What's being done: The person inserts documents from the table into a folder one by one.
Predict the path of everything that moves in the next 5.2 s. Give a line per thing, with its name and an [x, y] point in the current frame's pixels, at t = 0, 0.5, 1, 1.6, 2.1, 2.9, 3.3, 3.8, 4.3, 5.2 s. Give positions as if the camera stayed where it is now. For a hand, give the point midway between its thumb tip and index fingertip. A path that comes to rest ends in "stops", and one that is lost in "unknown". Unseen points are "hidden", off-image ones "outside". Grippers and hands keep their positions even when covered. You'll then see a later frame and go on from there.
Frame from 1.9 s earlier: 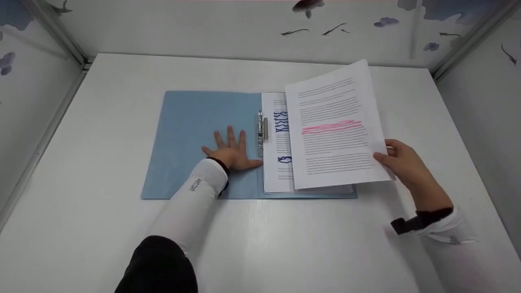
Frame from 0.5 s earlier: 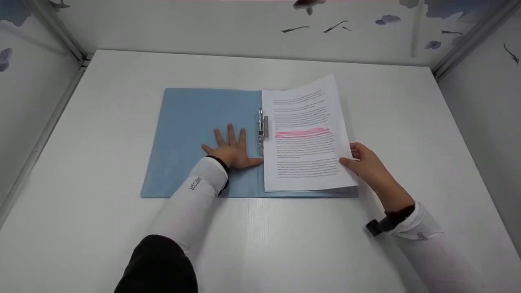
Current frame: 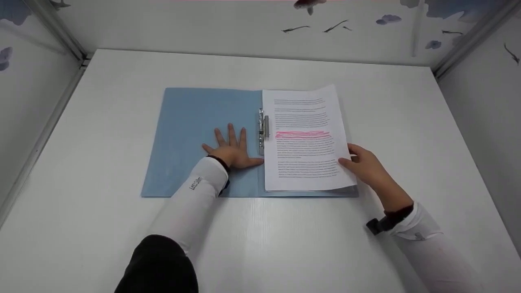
right hand: [344, 153] [351, 142] [311, 130] [288, 139] [286, 144] unknown

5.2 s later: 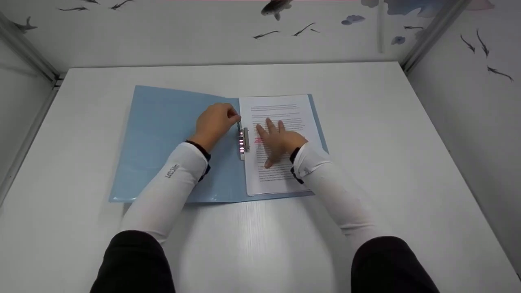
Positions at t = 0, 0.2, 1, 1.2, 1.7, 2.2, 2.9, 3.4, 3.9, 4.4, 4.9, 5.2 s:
left hand: [242, 120] [243, 124] [246, 132] [245, 131] [219, 126] [220, 149] unknown

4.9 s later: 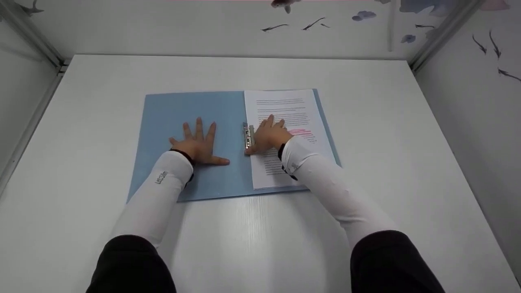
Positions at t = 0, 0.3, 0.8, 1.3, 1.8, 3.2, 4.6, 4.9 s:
light blue folder with metal clip: [235, 143] [235, 143] [235, 143] [235, 143] [235, 143] [237, 145] [246, 129] [265, 123]
left hand: [227, 144] [227, 143] [226, 144] [227, 143] [227, 143] [170, 140] [215, 125] [235, 129]
right hand: [260, 138] [259, 137] [259, 137] [263, 139] [305, 154] [309, 152] [303, 150] [296, 146]

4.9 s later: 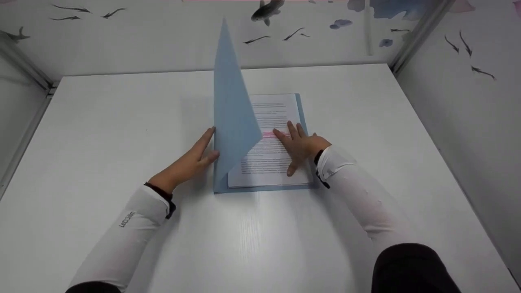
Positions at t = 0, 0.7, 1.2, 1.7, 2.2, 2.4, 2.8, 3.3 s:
light blue folder with metal clip: [248, 132] [265, 134] [264, 137] [264, 137] [257, 114] [256, 107] [253, 104] [253, 99]
left hand: [222, 139] [246, 160] [248, 169] [246, 168] [242, 149] [241, 146] [240, 144] [239, 140]
right hand: [284, 153] [306, 143] [306, 140] [287, 172] [287, 149] [285, 143] [285, 140] [287, 135]

